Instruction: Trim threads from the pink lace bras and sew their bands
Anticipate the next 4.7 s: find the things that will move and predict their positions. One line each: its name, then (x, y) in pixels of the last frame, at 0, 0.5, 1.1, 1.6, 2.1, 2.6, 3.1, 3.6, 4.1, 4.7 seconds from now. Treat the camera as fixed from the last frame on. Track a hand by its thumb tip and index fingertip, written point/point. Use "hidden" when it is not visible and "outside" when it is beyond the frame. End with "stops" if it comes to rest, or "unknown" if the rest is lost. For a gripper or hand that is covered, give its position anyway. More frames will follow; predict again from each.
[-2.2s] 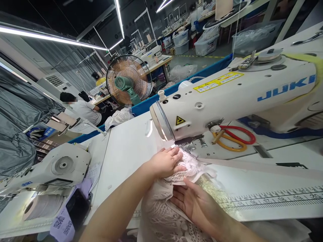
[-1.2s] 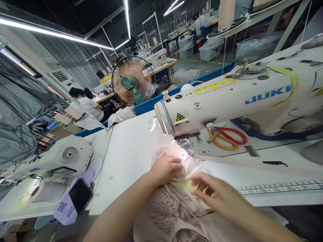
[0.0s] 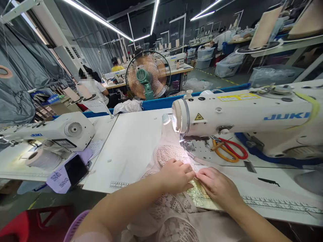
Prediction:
pink lace bra: (171, 192) (168, 184) (168, 183) (168, 183) (167, 181) (165, 178) (165, 182) (166, 183) (165, 181) (161, 172)
left hand: (194, 187)/(192, 174) (188, 169)/(181, 150) (188, 169)/(183, 153) (189, 169)/(183, 152) (188, 167)/(183, 150) (182, 163)/(182, 148) (181, 165)/(183, 166) (183, 168)/(184, 169) (184, 166)/(186, 167) (180, 157)/(182, 157)
right hand: (199, 177)/(197, 179) (198, 177)/(195, 178) (201, 172)/(195, 162) (199, 173)/(191, 168) (197, 171)/(192, 168) (196, 171)/(192, 161) (193, 166)/(190, 155) (192, 166)/(191, 168) (190, 163)/(191, 166) (187, 153)/(188, 157)

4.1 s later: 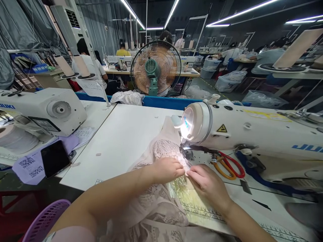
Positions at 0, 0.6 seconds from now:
pink lace bra: (157, 187) (154, 175)
left hand: (181, 175)/(182, 175) (177, 163)/(179, 163)
right hand: (190, 173)/(188, 176) (187, 161)/(186, 165)

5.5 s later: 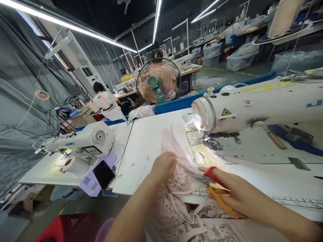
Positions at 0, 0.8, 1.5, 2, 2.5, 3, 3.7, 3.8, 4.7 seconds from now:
pink lace bra: (176, 192) (172, 175) (173, 183) (172, 193) (162, 210) outside outside outside outside
red and orange scissors: hidden (193, 184) (207, 174) (213, 173) (229, 180) outside outside outside outside
left hand: (176, 163)/(178, 159) (172, 139)/(169, 133) (170, 174)/(171, 162) (165, 204)/(168, 182) (129, 191)/(138, 182) unknown

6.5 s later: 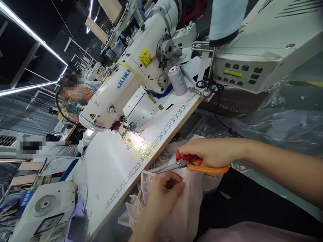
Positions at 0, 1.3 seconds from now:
red and orange scissors: (189, 164) (179, 167)
left hand: (182, 185)/(181, 185) (188, 176)/(184, 173)

